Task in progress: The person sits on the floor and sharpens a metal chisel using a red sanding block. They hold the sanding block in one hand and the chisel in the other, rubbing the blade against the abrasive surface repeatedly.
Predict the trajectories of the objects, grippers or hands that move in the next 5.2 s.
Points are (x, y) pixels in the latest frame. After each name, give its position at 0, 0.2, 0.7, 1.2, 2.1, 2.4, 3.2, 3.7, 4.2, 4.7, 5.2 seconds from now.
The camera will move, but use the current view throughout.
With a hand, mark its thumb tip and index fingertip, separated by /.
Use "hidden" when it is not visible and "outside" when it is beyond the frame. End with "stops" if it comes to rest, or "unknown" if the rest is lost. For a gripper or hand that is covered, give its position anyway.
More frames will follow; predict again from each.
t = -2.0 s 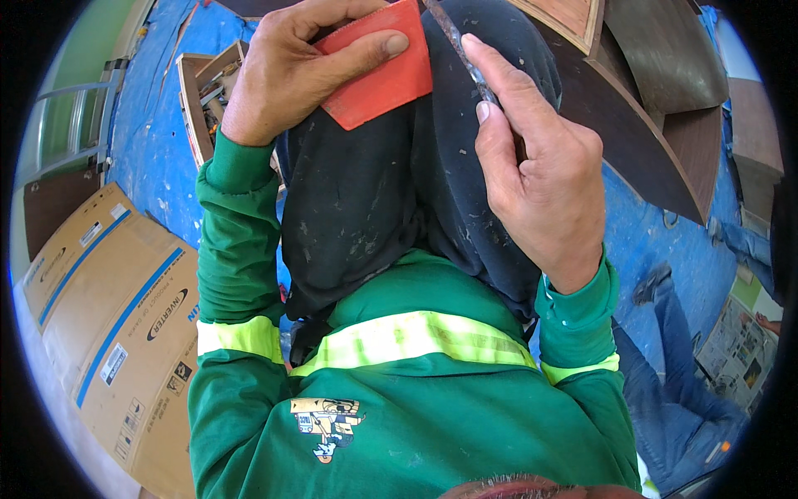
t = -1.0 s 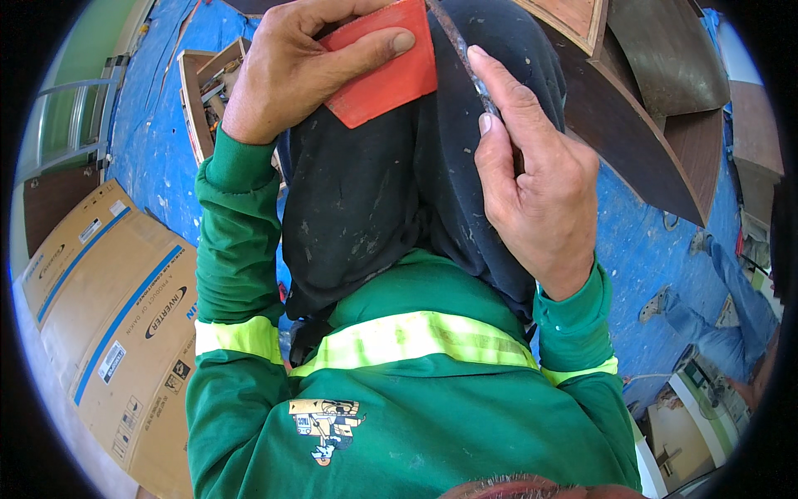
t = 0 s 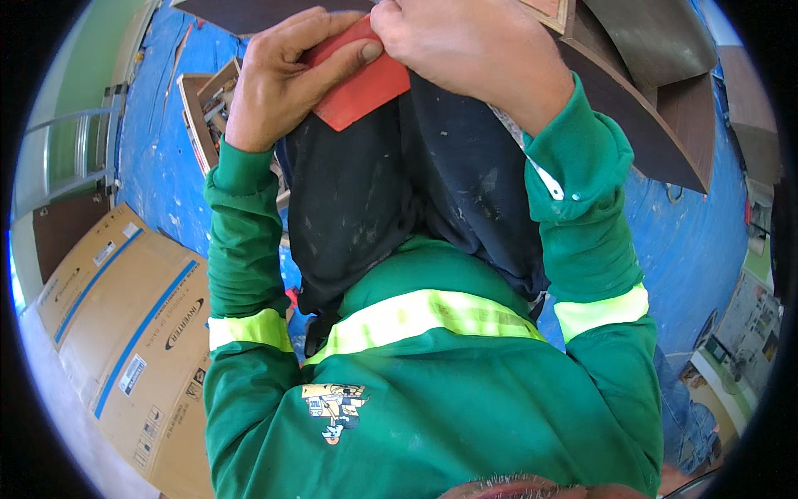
red plastic spreader: (359, 77) (358, 74) (358, 72) (356, 74) outside outside outside outside outside (364, 2) (364, 2)
thin metal hacksaw blade: (503, 119) (430, 9) (448, 77) (448, 79) outside outside outside outside outside outside outside
left hand: (365, 55)/(363, 21) (376, 55)/(365, 25) (375, 53)/(362, 26) (373, 55)/(364, 23) outside outside outside outside outside outside outside
right hand: (398, 27)/(402, 7) (438, 22)/outside (452, 87)/(428, 31) (451, 92)/(430, 37) outside outside outside outside outside outside/(412, 4) outside/(412, 1)

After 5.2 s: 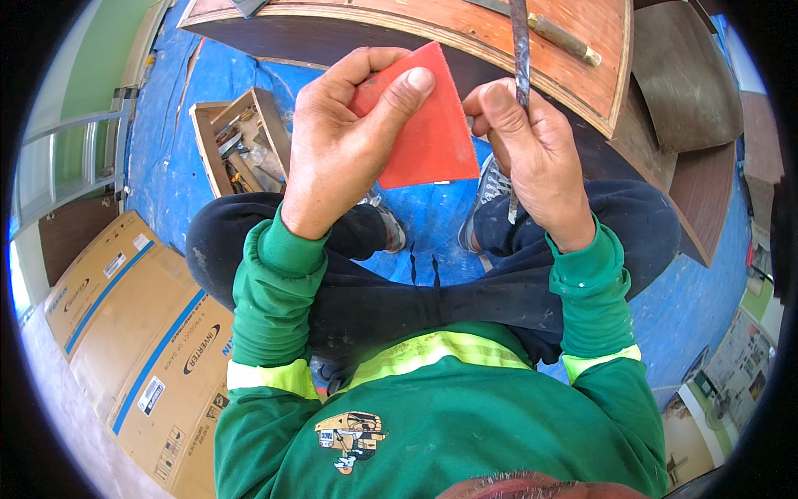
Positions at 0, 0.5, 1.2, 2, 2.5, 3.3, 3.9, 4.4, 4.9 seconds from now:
red plastic spreader: (420, 122) (423, 124) (426, 132) (433, 98) (467, 116) (465, 136) (460, 136) (460, 145) (467, 152)
thin metal hacksaw blade: (522, 87) (542, 91) (512, 108) (547, 94) (556, 98) (552, 97) (563, 96) (532, 127) (553, 97)
left hand: (432, 80)/(421, 67) (429, 76)/(420, 70) (434, 86)/(425, 76) (434, 140)/(459, 124) (461, 128)/(408, 43) (448, 121)/(451, 104) (444, 121)/(447, 105) (470, 154)/(460, 124) (462, 153)/(467, 126)
right hand: (477, 99)/(472, 116) (492, 88)/(480, 107) (473, 101)/(471, 115) (505, 87)/(490, 108) (504, 87)/(500, 94) (509, 79)/(487, 98) (509, 93)/(499, 99) (500, 122)/(508, 121) (519, 99)/(519, 97)

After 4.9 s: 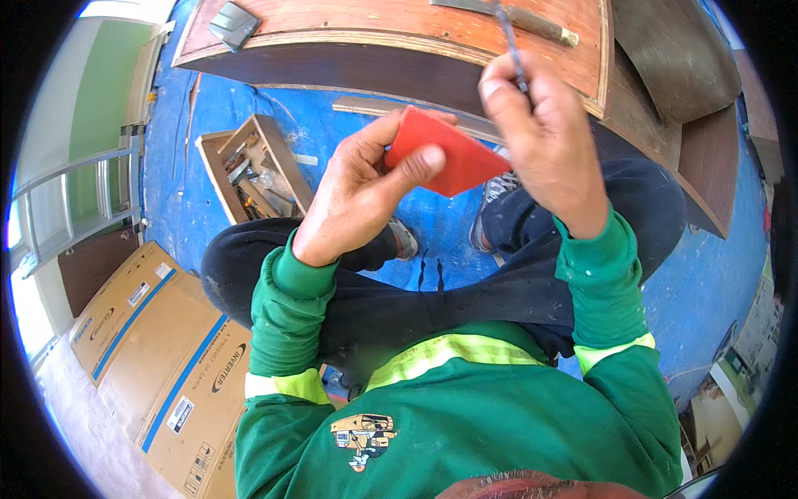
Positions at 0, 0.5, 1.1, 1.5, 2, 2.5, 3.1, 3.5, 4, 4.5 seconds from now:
red plastic spreader: (446, 153) (389, 72) (392, 69) (393, 71) (393, 73) (381, 65) (407, 95) (389, 79) stops
thin metal hacksaw blade: (522, 85) (440, 143) (422, 154) (427, 156) (426, 159) (417, 158) (415, 105) (422, 153) stops
left hand: (440, 155)/(445, 128) (362, 82)/(369, 71) (365, 85)/(376, 69) (366, 83)/(381, 72) (367, 83)/(381, 72) (364, 84)/(371, 70) (396, 109)/(404, 93) (358, 92)/(372, 71) (353, 86)/(371, 73) (356, 90)/(372, 78)
right hand: (487, 93)/(488, 92) (441, 158)/(427, 105) (435, 173)/(397, 118) (441, 170)/(400, 120) (441, 169)/(402, 122) (434, 170)/(392, 122) (418, 119)/(389, 60) (436, 158)/(390, 107) (436, 164)/(387, 115) (436, 164)/(387, 115)

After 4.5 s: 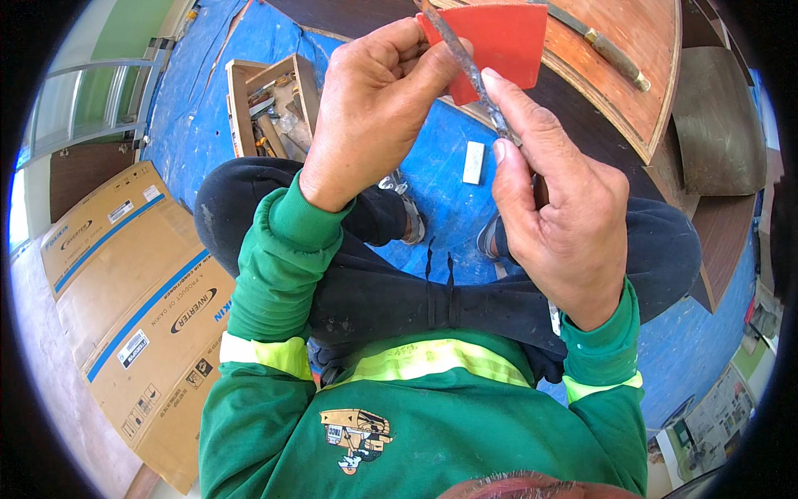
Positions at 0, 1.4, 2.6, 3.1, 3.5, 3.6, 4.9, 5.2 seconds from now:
red plastic spreader: (490, 50) (500, 60) (513, 64) (509, 58) (505, 56) (511, 58) (506, 54) (505, 55)
thin metal hacksaw blade: (509, 137) (506, 127) (517, 122) (512, 125) (512, 124) (510, 118) (515, 127) (513, 127)
left hand: (459, 45)/(472, 42) (469, 56)/(482, 42) (477, 62)/(484, 45) (470, 53)/(483, 35) (472, 63)/(477, 42) (477, 71)/(483, 51) (471, 51)/(478, 32) (469, 52)/(479, 32)
right hand: (515, 150)/(492, 81) (514, 137)/(493, 68) (524, 135)/(513, 61) (519, 135)/(505, 62) (520, 134)/(504, 66) (521, 125)/(506, 60) (520, 141)/(510, 62) (519, 142)/(507, 66)

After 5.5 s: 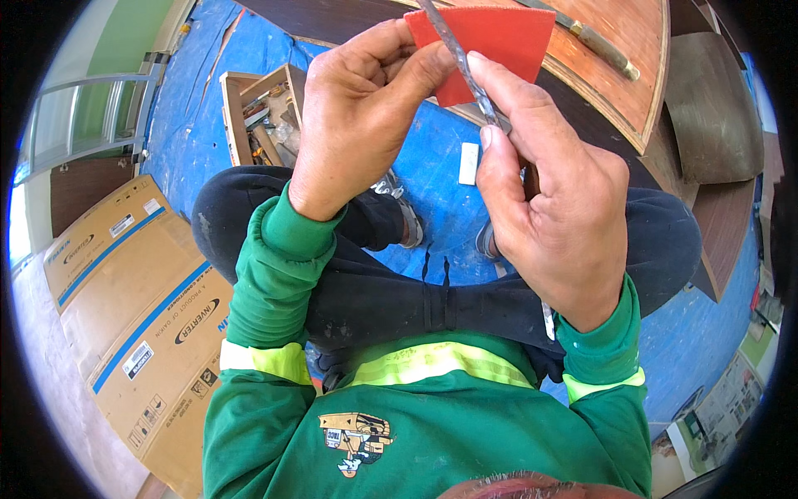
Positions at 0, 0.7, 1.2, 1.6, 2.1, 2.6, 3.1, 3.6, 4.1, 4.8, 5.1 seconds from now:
red plastic spreader: (486, 51) (492, 73) (491, 52) (488, 50) (485, 49) (484, 49) (497, 75) (491, 59) (488, 49) (484, 46) (478, 41)
thin metal hacksaw blade: (493, 121) (527, 77) (505, 117) (499, 122) (499, 124) (497, 126) (506, 93) (515, 102) (505, 122) (501, 131) (503, 130)
left hand: (447, 58)/(454, 32) (473, 81)/(480, 55) (449, 53)/(456, 30) (446, 50)/(456, 28) (448, 48)/(455, 27) (446, 48)/(456, 29) (476, 80)/(486, 61) (461, 56)/(467, 42) (441, 47)/(455, 25) (449, 43)/(456, 26) (443, 37)/(451, 20)
right hand: (504, 135)/(480, 66) (526, 96)/(514, 23) (515, 129)/(498, 53) (509, 135)/(488, 58) (508, 138)/(492, 60) (507, 139)/(490, 64) (510, 102)/(490, 37) (523, 111)/(513, 40) (512, 136)/(498, 57) (512, 140)/(493, 67) (511, 143)/(494, 66)

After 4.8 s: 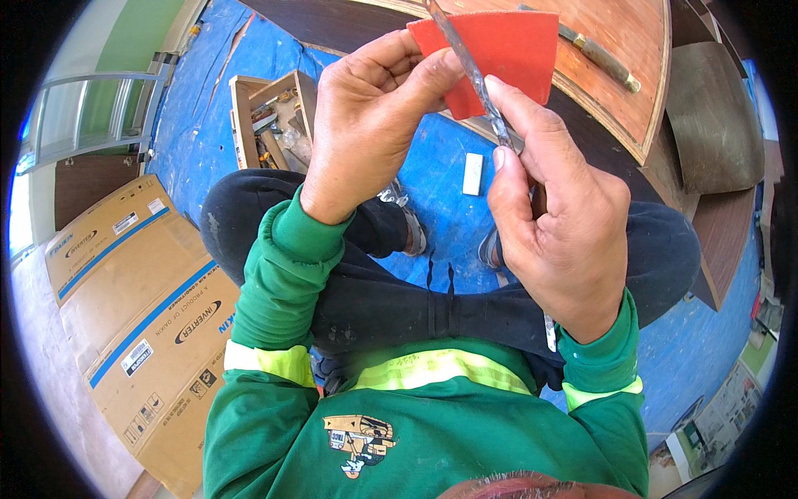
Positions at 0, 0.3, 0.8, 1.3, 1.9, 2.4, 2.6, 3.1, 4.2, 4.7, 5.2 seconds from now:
red plastic spreader: (490, 60) (485, 55) (486, 57) (483, 52) (512, 116) (529, 169) (520, 183) (508, 173) (483, 164) (462, 176) (465, 161)
thin metal hacksaw blade: (505, 141) (506, 140) (505, 140) (502, 136) (571, 254) (580, 116) (572, 115) (551, 107) (555, 110) (532, 114) (527, 109)
left hand: (458, 57)/(464, 40) (452, 51)/(459, 34) (453, 52)/(462, 37) (445, 59)/(448, 43) (491, 118)/(490, 106) (511, 141)/(513, 122) (508, 157)/(509, 137) (498, 148)/(497, 133) (478, 113)/(487, 103) (470, 129)/(481, 113) (489, 115)/(496, 106)
right hand: (515, 150)/(498, 80) (514, 153)/(499, 79) (514, 152)/(498, 80) (512, 148)/(492, 81) (597, 47)/(590, 12) (550, 112)/(527, 114) (548, 117)/(528, 122) (522, 115)/(517, 125) (527, 117)/(509, 125) (508, 139)/(507, 148) (518, 126)/(520, 129)

